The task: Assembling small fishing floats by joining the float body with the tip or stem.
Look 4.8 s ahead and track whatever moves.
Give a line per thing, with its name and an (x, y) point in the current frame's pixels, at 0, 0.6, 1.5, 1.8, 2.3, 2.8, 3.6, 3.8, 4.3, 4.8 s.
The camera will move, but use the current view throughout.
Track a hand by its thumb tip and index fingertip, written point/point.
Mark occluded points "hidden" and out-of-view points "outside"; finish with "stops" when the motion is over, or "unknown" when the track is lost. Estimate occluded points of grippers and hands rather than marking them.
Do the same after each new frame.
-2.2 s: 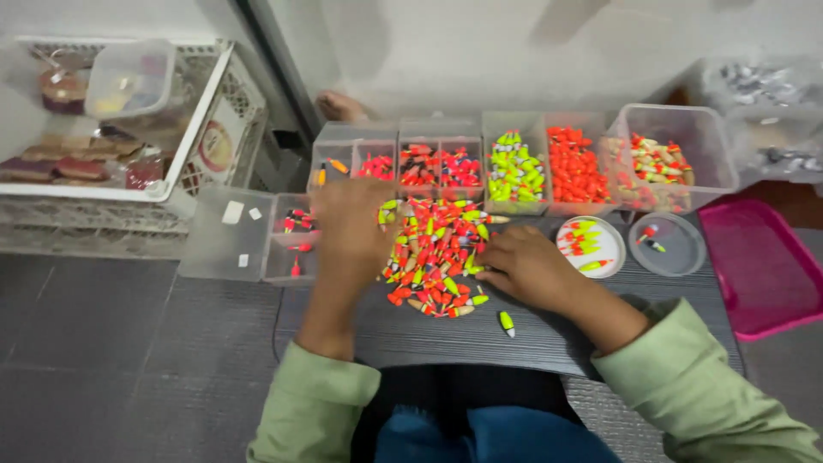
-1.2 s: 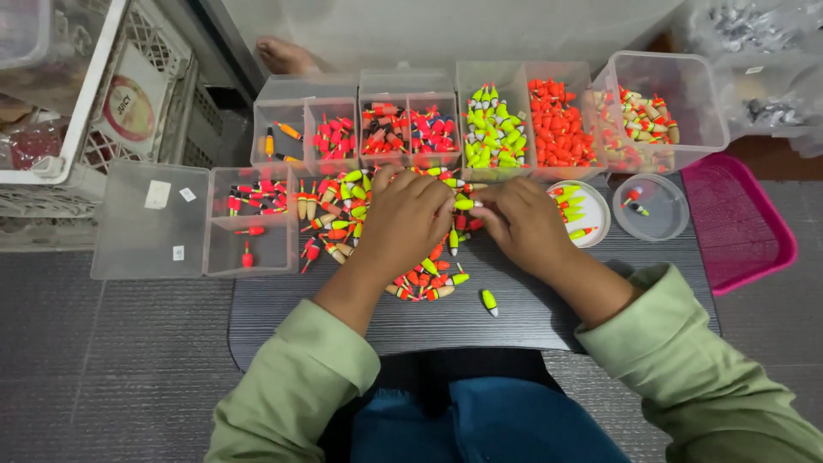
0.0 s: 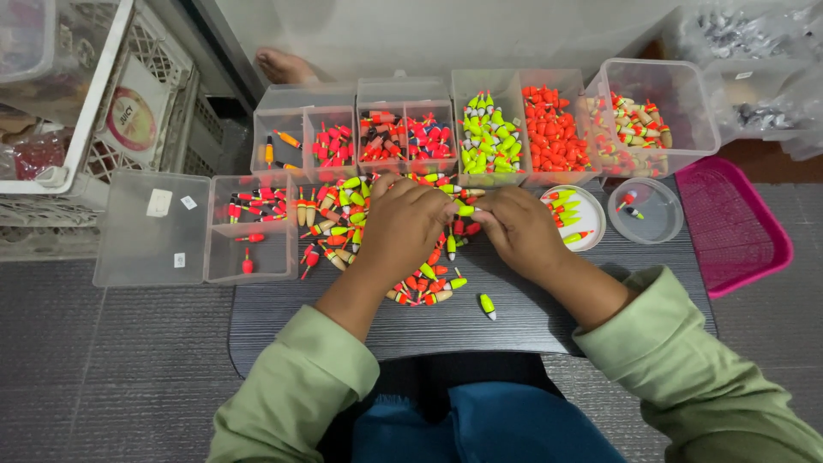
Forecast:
yellow float with white tip: (467, 210) (471, 210) (508, 148) hidden hidden hidden hidden hidden hidden hidden
left hand: (456, 207)/(445, 214) (459, 204)/(445, 213) (449, 194)/(437, 155) (434, 182)/(425, 150) (461, 209)/(449, 201) (456, 209)/(450, 201) (463, 212)/(462, 188) (460, 207)/(459, 190) (462, 207)/(459, 192) (463, 205)/(464, 183)
right hand: (475, 212)/(473, 204) (470, 217)/(470, 201) (503, 160)/(517, 156) (469, 228)/(471, 214) (456, 226)/(456, 212) (477, 208)/(471, 197) stops

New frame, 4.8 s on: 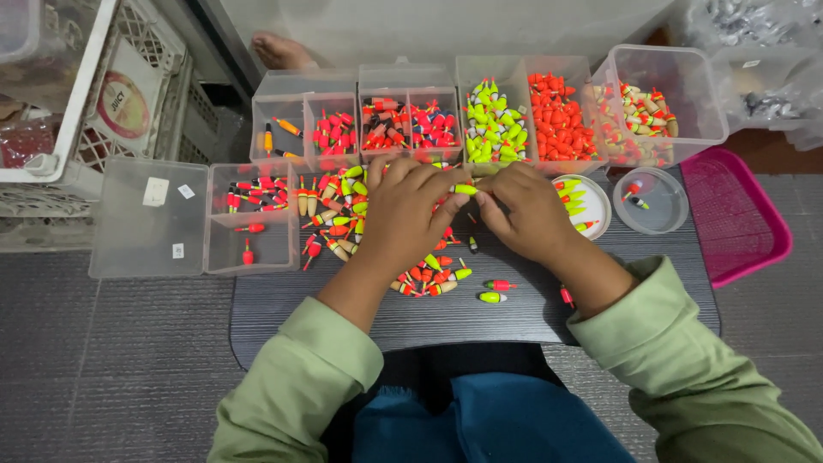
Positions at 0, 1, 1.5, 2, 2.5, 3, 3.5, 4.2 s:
yellow float with white tip: hidden hidden (455, 209) (474, 234) (473, 247) (501, 258) (505, 250) (497, 224)
thin float stem: hidden (564, 259) (564, 259) (564, 259) (547, 223) (518, 257) hidden hidden
left hand: (467, 196)/(467, 174) (466, 287)/(467, 258) (449, 227)/(444, 205) (470, 243)/(477, 228) (467, 261)/(470, 245) (495, 263)/(502, 255) (494, 257)/(500, 256) (500, 236)/(502, 211)
right hand: (477, 196)/(480, 191) (512, 187)/(516, 178) (483, 276)/(482, 264) (468, 267)/(478, 255) (516, 223)/(514, 210) (527, 264)/(530, 255) (524, 251)/(523, 260) (520, 227)/(513, 255)

